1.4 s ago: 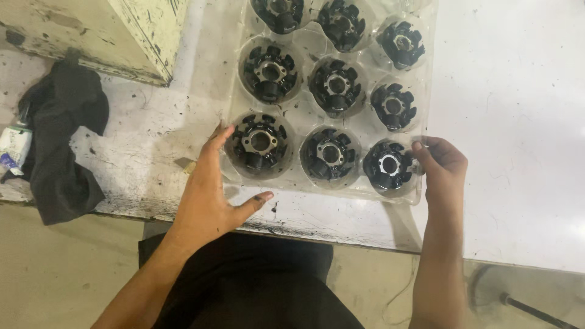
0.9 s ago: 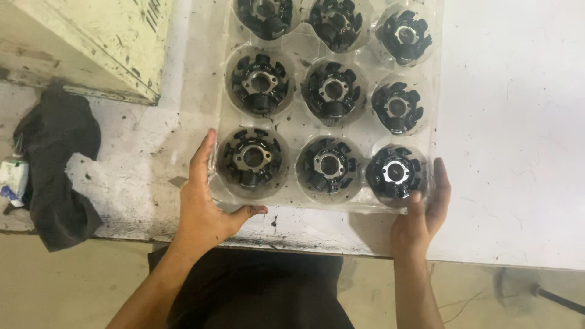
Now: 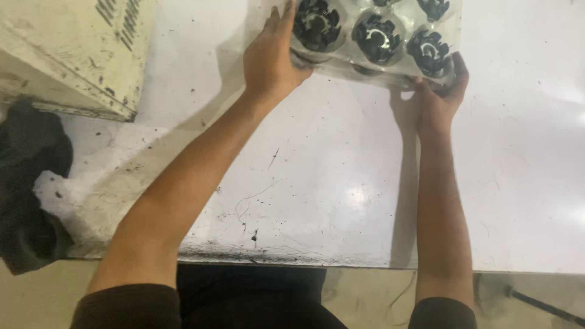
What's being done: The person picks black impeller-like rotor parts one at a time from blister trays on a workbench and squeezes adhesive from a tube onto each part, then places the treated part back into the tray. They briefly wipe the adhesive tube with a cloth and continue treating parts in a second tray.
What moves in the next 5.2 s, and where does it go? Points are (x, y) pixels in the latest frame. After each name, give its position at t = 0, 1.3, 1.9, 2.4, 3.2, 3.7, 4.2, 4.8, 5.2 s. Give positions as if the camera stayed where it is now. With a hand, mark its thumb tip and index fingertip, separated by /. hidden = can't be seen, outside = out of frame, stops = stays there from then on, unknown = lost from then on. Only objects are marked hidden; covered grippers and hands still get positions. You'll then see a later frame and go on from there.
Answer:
clear blister tray of large black rotors: (377, 23) (256, 46) stops
white and blue adhesive tube: hidden outside (63, 240) (232, 201) (147, 242) (128, 239) (131, 244) (155, 238) (146, 259)
dark grey cloth: (29, 178) (29, 178) (29, 178) (29, 178) (44, 180) (69, 180) (81, 183) (67, 234) (65, 231)
left hand: (313, 68)/outside (25, 203)/outside (113, 229)/(40, 202) (161, 217)/(146, 202) (62, 227)/(46, 228) (96, 224)/(84, 219) (111, 236)/(104, 213) (115, 257)/(85, 248) (103, 256)/(85, 242)
right hand: (416, 83)/(456, 55) (167, 268)/(158, 258) (209, 239)/(210, 216) (251, 195)/(244, 188) (168, 229)/(162, 225) (138, 232)/(138, 225) (134, 239)/(140, 234) (175, 214)/(179, 225) (175, 255)/(173, 251)

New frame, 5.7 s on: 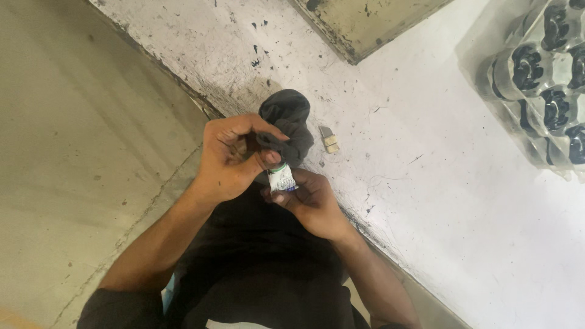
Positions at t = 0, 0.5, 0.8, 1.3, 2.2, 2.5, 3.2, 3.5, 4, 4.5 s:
white and blue adhesive tube: (282, 178) (280, 184) (284, 183) (287, 182) (287, 183) (285, 187) (271, 194) (275, 191) (281, 192) (287, 197)
dark grey cloth: (285, 123) (290, 130) (289, 129) (291, 130) (294, 132) (295, 133) (334, 149) (346, 155) (364, 166) (367, 180)
left hand: (282, 155)/(281, 140) (279, 156)/(281, 142) (281, 157)/(282, 143) (289, 161)/(288, 146) (290, 168)/(289, 153) (287, 168)/(286, 151) (274, 172)/(271, 156) (279, 171)/(274, 157) (291, 169)/(288, 152) (300, 176)/(300, 158)
right hand: (278, 197)/(275, 190) (291, 188)/(276, 197) (290, 183)/(277, 192) (285, 191)/(278, 195) (279, 195)/(276, 194) (279, 207)/(275, 194) (272, 209)/(272, 201) (276, 202)/(272, 199) (288, 199)/(283, 197) (289, 213)/(278, 212)

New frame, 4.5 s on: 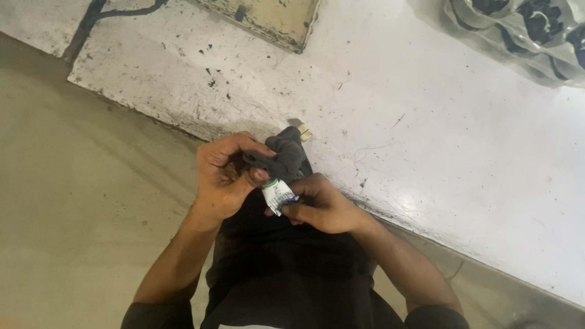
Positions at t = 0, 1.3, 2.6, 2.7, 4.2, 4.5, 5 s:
white and blue adhesive tube: (278, 196) (281, 199) (288, 199) (291, 203) (111, 150) outside (18, 80)
dark grey cloth: (285, 157) (292, 162) (299, 160) (299, 162) (21, 119) outside outside
left hand: (269, 172)/(268, 157) (276, 176)/(280, 162) (272, 162)/(283, 158) (274, 164)/(284, 159) (89, 163)/(50, 144) outside outside
right hand: (284, 209)/(274, 211) (282, 211)/(286, 213) (282, 225)/(281, 218) (283, 231)/(284, 219) (136, 157)/(103, 123) outside (20, 101)/(15, 68)

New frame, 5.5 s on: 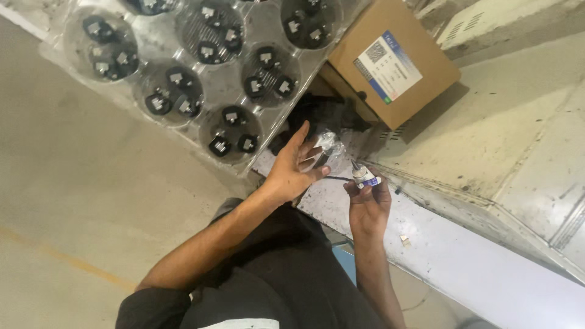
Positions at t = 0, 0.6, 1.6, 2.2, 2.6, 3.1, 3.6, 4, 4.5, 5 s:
white and blue adhesive tube: (365, 176) (318, 155) (242, 142) (219, 124) (174, 106) (166, 98) (157, 89) (164, 93) (166, 94) (168, 89)
small black rotor part with metal tab: hidden hidden outside outside outside outside (105, 9) (110, 12) (115, 16) (135, 49)
left hand: (325, 170)/(308, 125) (207, 108)/(211, 68) outside outside (104, 11)/outside (97, 17)/outside (108, 24)/outside (112, 27)/outside (115, 31)/outside (114, 58)/(161, 41)
right hand: (366, 187)/(370, 171) (324, 173)/(329, 147) (235, 155)/(259, 137) (204, 135)/(238, 124) (161, 112)/(191, 105) (158, 101)/(181, 95) (157, 92)/(165, 88) (164, 95)/(171, 92) (168, 95)/(173, 96) (154, 86)/(186, 98)

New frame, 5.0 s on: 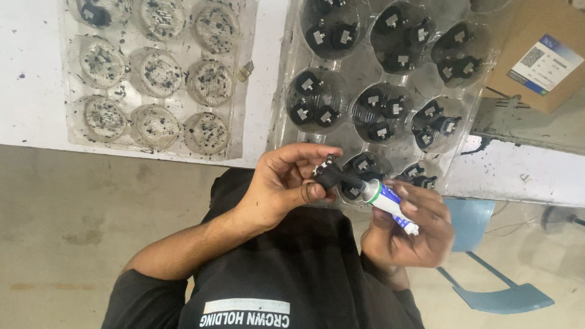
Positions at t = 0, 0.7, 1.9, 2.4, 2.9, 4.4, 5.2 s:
white and blue adhesive tube: (388, 202) (376, 194) (478, 203) (481, 189) (390, 171) (354, 185) (336, 190)
small black rotor part with metal tab: (95, 15) (95, 15) (95, 15) (95, 15) (79, 5) (266, 141) (282, 148)
right hand: (377, 205)/(410, 204) (366, 199)/(398, 197) (473, 209)/(493, 202) (477, 198)/(495, 185) (388, 179)/(407, 162) (344, 196)/(374, 179) (330, 186)/(352, 193)

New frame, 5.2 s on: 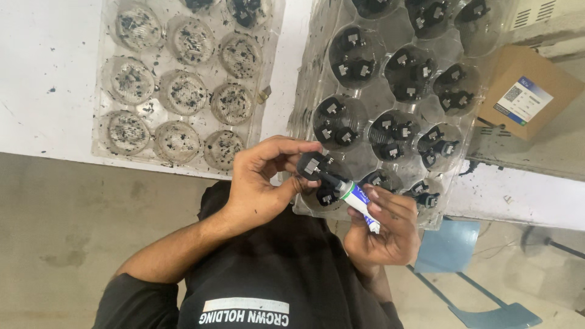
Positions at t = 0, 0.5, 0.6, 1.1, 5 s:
white and blue adhesive tube: (358, 202) (365, 203) (365, 203) (366, 193) (366, 182)
right hand: (353, 199)/(374, 205) (358, 201)/(380, 207) (357, 201)/(380, 207) (361, 193)/(386, 195) (361, 186)/(382, 179)

